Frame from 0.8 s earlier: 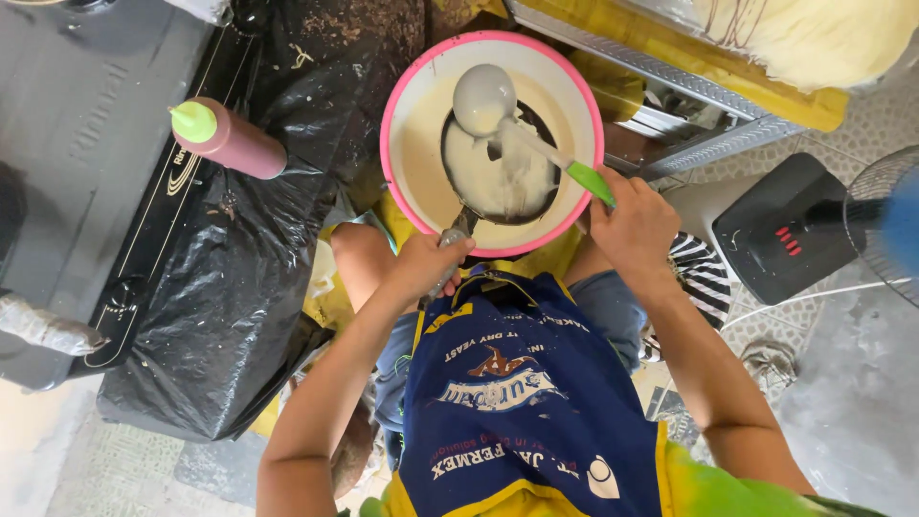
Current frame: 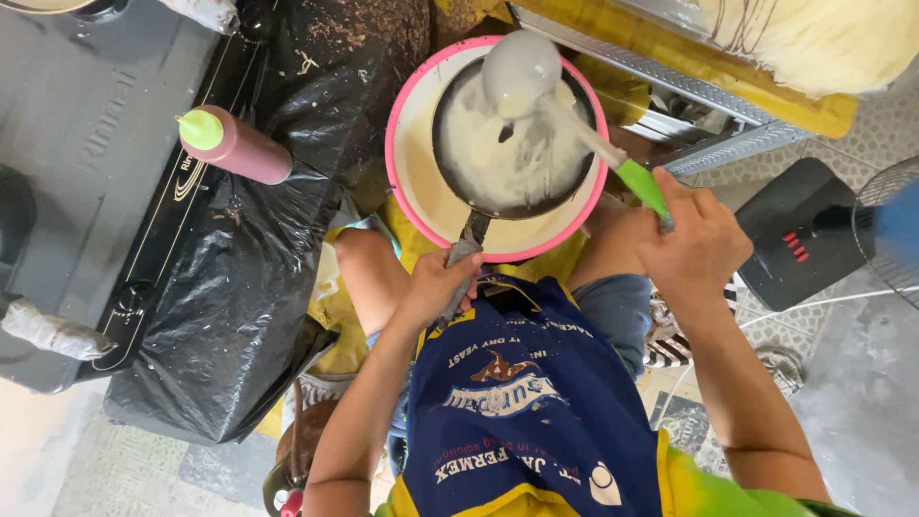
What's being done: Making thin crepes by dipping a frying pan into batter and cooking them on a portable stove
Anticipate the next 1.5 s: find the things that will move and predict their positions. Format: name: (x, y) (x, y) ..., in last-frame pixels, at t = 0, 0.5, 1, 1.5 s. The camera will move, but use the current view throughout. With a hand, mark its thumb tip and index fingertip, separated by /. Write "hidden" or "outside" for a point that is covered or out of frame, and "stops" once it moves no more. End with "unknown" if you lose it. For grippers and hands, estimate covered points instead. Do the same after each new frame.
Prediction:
small black frying pan: (513, 141) (513, 140) (480, 138) (499, 156)
metal ladle with green handle: (574, 124) (590, 110) (608, 116) (559, 212)
left hand: (478, 257)/(473, 274) (476, 259)/(473, 276) (455, 246)/(435, 263) (420, 232)/(402, 239)
right hand: (654, 208)/(656, 175) (665, 204)/(672, 162) (652, 189)/(667, 161) (599, 240)/(596, 228)

